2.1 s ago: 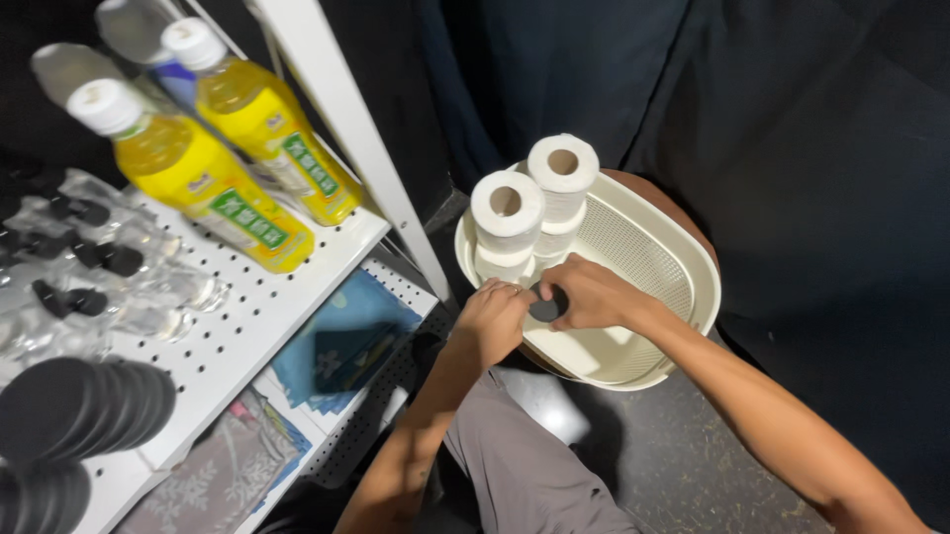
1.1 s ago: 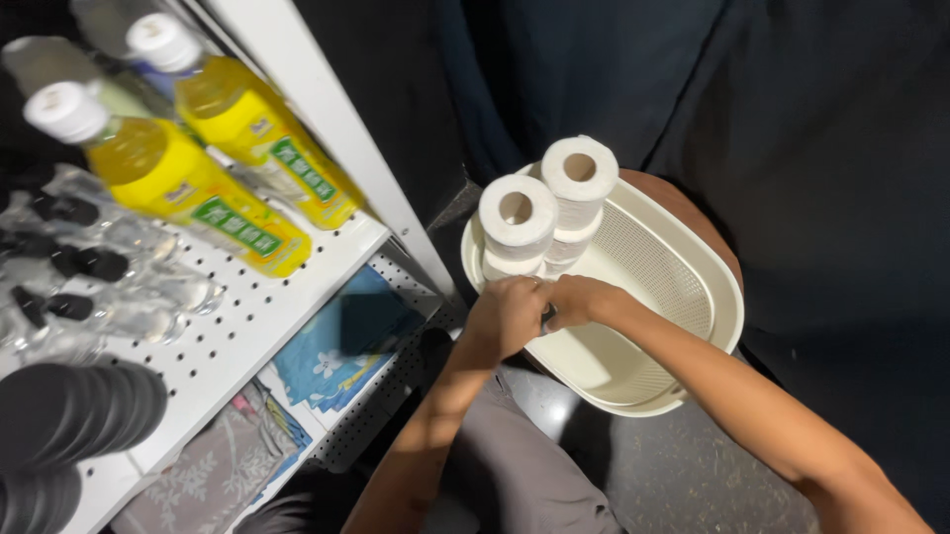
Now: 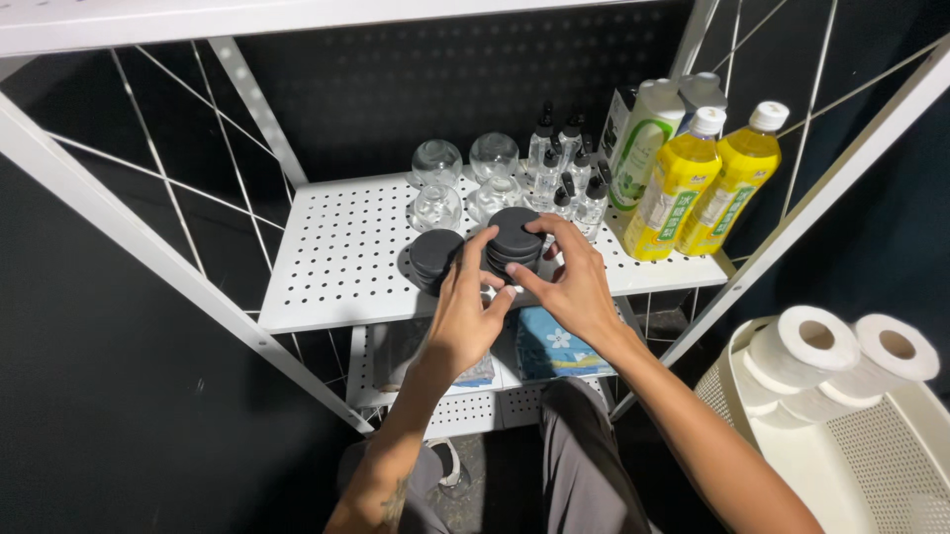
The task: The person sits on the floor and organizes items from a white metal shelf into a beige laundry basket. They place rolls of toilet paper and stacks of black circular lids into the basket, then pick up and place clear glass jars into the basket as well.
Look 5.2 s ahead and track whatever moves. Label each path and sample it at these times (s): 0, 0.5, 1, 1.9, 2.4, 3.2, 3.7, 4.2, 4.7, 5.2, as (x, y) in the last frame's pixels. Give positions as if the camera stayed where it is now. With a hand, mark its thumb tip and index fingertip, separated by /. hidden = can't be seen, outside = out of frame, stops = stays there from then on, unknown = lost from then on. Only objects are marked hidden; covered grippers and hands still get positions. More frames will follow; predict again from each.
black round lid: (515, 230) (547, 251) (711, 349) (723, 455) (736, 441) (773, 399) hidden hidden hidden hidden
black round lid: hidden (510, 236) (510, 236) (510, 236) (510, 236) (510, 236) (504, 225) (590, 289) (766, 387) (736, 437)
left hand: (503, 291)/(492, 231) (536, 290)/(534, 245) (675, 356)/(677, 325) (733, 436)/(722, 434) (729, 447)/(724, 451) (578, 295)/(590, 277) (508, 289)/(491, 235) (572, 292)/(568, 257) (751, 384)/(756, 360) (739, 433)/(722, 426)
right hand: (514, 266)/(532, 228) (535, 287)/(555, 253) (690, 382)/(717, 355) (718, 471)/(729, 446) (714, 468)/(731, 446) (573, 302)/(569, 257) (493, 258)/(509, 218) (583, 323)/(598, 284) (742, 415)/(767, 380) (733, 457)/(750, 439)

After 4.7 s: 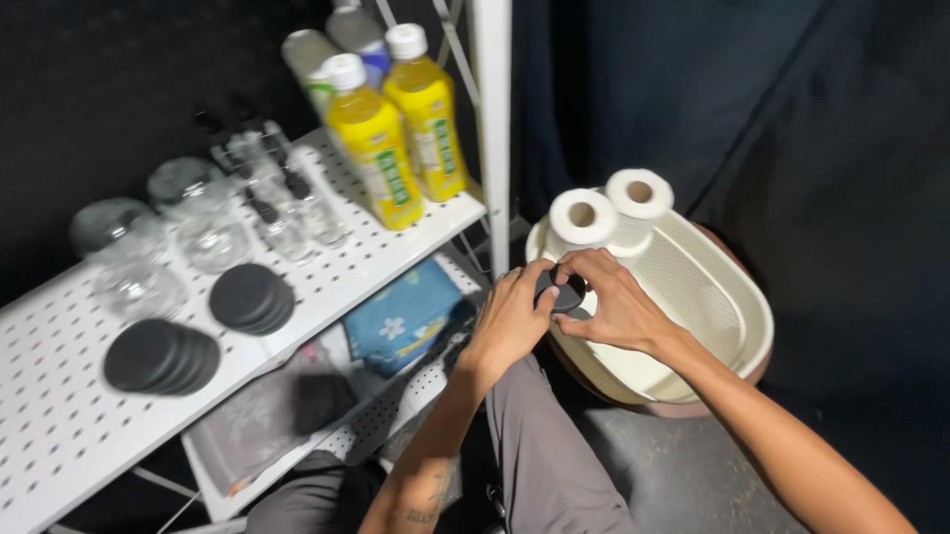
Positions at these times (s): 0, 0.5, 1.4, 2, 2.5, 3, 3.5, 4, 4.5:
black round lid: (560, 289) (577, 323) (559, 323) (534, 323) (534, 323) (534, 323) hidden hidden hidden
black round lid: (243, 294) (243, 294) (243, 294) (243, 294) (226, 271) (379, 291) (584, 281) (578, 329) (579, 337)
left hand: (553, 289)/(550, 264) (582, 313)/(569, 314) (573, 294)/(570, 300) (298, 318)/(312, 283) (263, 319)/(227, 280) (384, 273)/(354, 231) (583, 295)/(583, 249) (587, 309)/(574, 307) (583, 308)/(572, 316)
right hand: (554, 322)/(559, 282) (579, 342)/(586, 318) (576, 304)/(565, 286) (306, 318)/(278, 275) (250, 303)/(245, 260) (388, 323)/(397, 289) (574, 305)/(584, 275) (587, 345)/(579, 312) (580, 350)/(573, 324)

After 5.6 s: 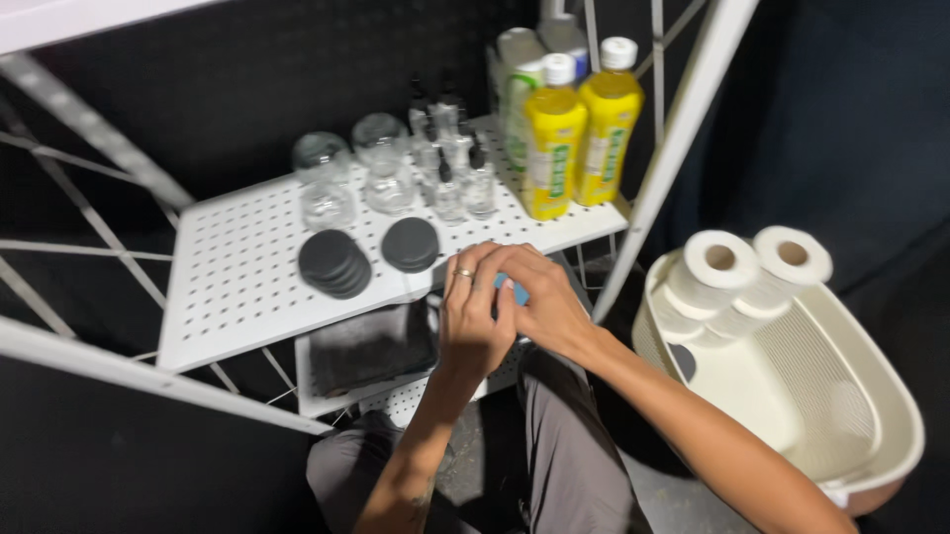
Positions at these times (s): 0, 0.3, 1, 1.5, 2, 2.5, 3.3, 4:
black round lid: (327, 255) (330, 253) (460, 264) (721, 349) hidden hidden (677, 355) (677, 355)
left hand: (505, 280)/(512, 250) (355, 268)/(332, 234) (479, 278)/(450, 214) (723, 369)/(706, 321) (688, 378)/(684, 350) (679, 372)/(683, 372) (482, 270)/(497, 250) (331, 268)/(312, 235)
right hand: (492, 284)/(486, 278) (350, 284)/(338, 242) (457, 278)/(450, 248) (681, 372)/(713, 335) (682, 401)/(691, 379) (672, 396)/(679, 387) (480, 290)/(479, 274) (333, 283)/(344, 249)

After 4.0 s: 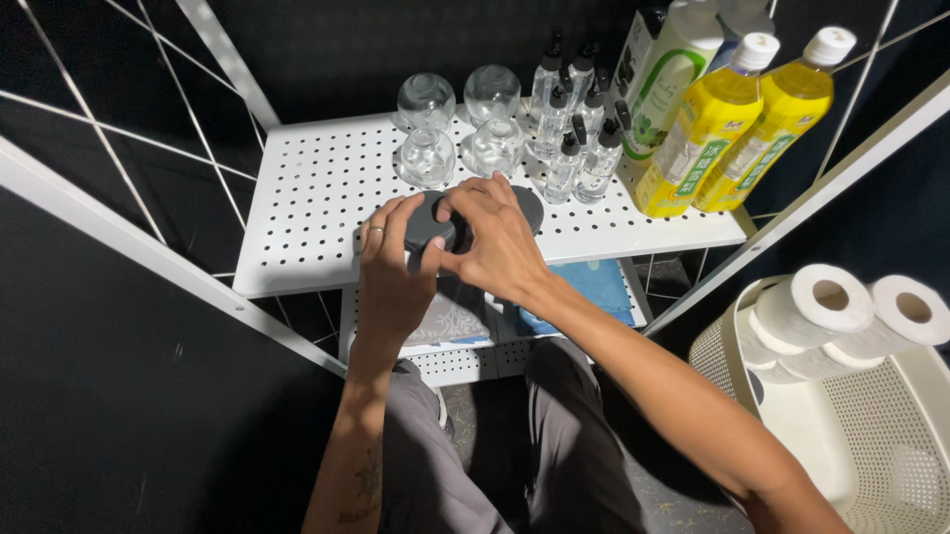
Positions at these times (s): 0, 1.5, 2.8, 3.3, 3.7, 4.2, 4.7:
black round lid: (429, 223) (745, 405) (762, 381) (762, 381) (762, 381) hidden hidden
black round lid: (521, 209) (521, 209) (521, 209) (526, 228) (660, 294) (803, 379) (749, 394)
left hand: (434, 236)/(419, 197) (747, 383)/(729, 392) (522, 260)/(522, 205) (527, 266)/(517, 216) (644, 297)/(640, 250) (786, 375)/(798, 353) (740, 376)/(734, 380)
right hand: (429, 252)/(447, 218) (734, 419)/(752, 396) (525, 255)/(536, 201) (510, 262)/(537, 227) (646, 329)/(674, 294) (776, 405)/(812, 369) (730, 413)/(757, 383)

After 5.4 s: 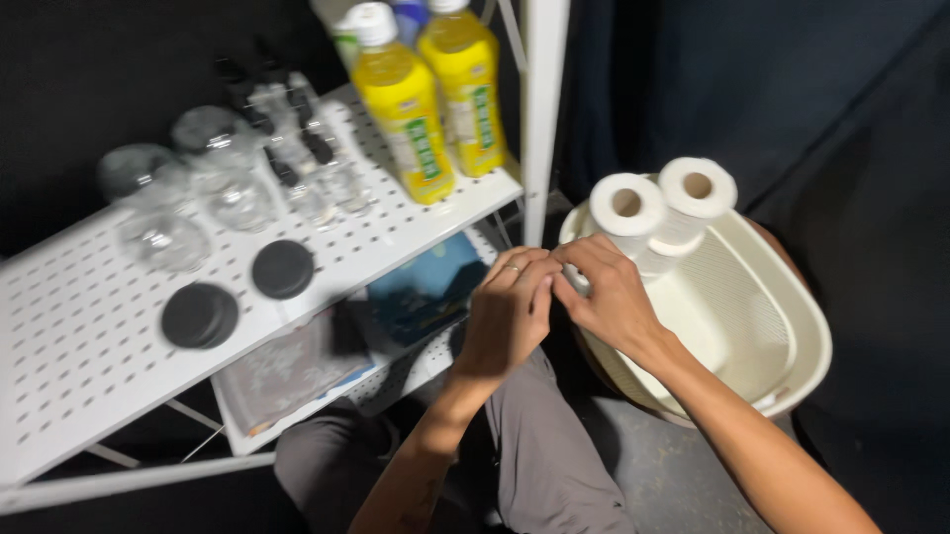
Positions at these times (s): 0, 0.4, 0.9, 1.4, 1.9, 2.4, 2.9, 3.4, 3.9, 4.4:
black round lid: (196, 314) (196, 314) (206, 310) (444, 297) (632, 291) (628, 314) (618, 309) (607, 305) stops
black round lid: (282, 268) (282, 268) (282, 268) (282, 268) (282, 268) (282, 268) (282, 268) (282, 268) (277, 268) (320, 295)
left hand: (548, 276)/(559, 267) (264, 311)/(246, 280) (223, 340)/(185, 307) (435, 295)/(424, 256) (620, 295)/(620, 260) (615, 302)/(609, 299) (627, 300)/(616, 284) (444, 296)/(442, 288) (297, 304)/(274, 255) (325, 323)/(308, 269)
right hand: (555, 276)/(552, 268) (304, 323)/(277, 285) (230, 338)/(209, 288) (439, 343)/(442, 296) (623, 327)/(636, 287) (624, 336)/(629, 305) (615, 313)/(620, 296) (439, 297)/(437, 291) (286, 287)/(278, 239) (313, 327)/(316, 266)

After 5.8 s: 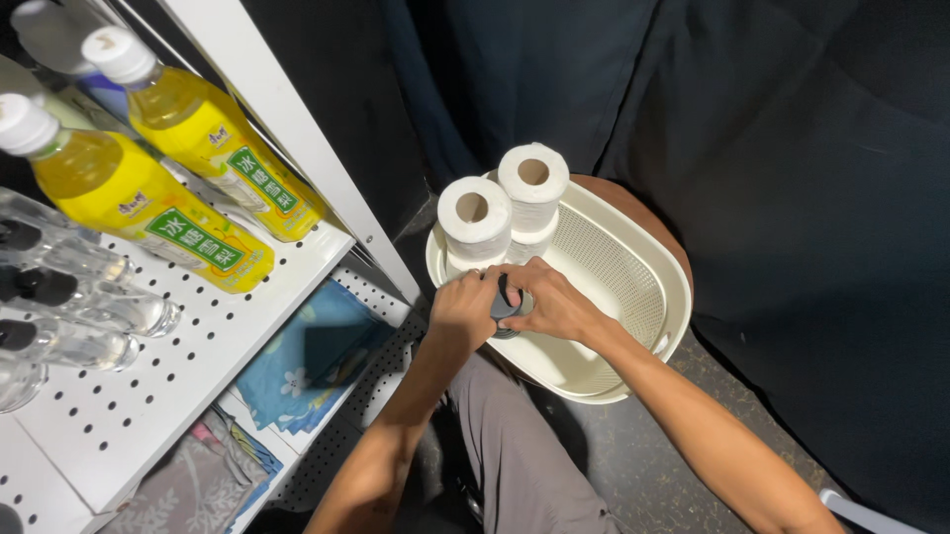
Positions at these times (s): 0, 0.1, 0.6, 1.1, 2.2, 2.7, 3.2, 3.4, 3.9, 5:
black round lid: (4, 522) (4, 522) (4, 522) (4, 522) outside (354, 358) (507, 281) (507, 283) (506, 289) (519, 279)
left hand: (484, 310)/(489, 279) (490, 317)/(489, 286) (471, 311)/(467, 295) (138, 469)/(138, 454) outside (323, 381)/(325, 358) (478, 310)/(498, 280) (483, 304)/(499, 277) (486, 306)/(495, 291) outside
right hand: (503, 329)/(515, 304) (503, 329)/(513, 304) (475, 291)/(466, 280) (150, 466)/(86, 469) outside (352, 402)/(337, 363) (509, 311)/(512, 282) (509, 311)/(515, 284) (505, 321)/(504, 295) (386, 411)/(379, 393)

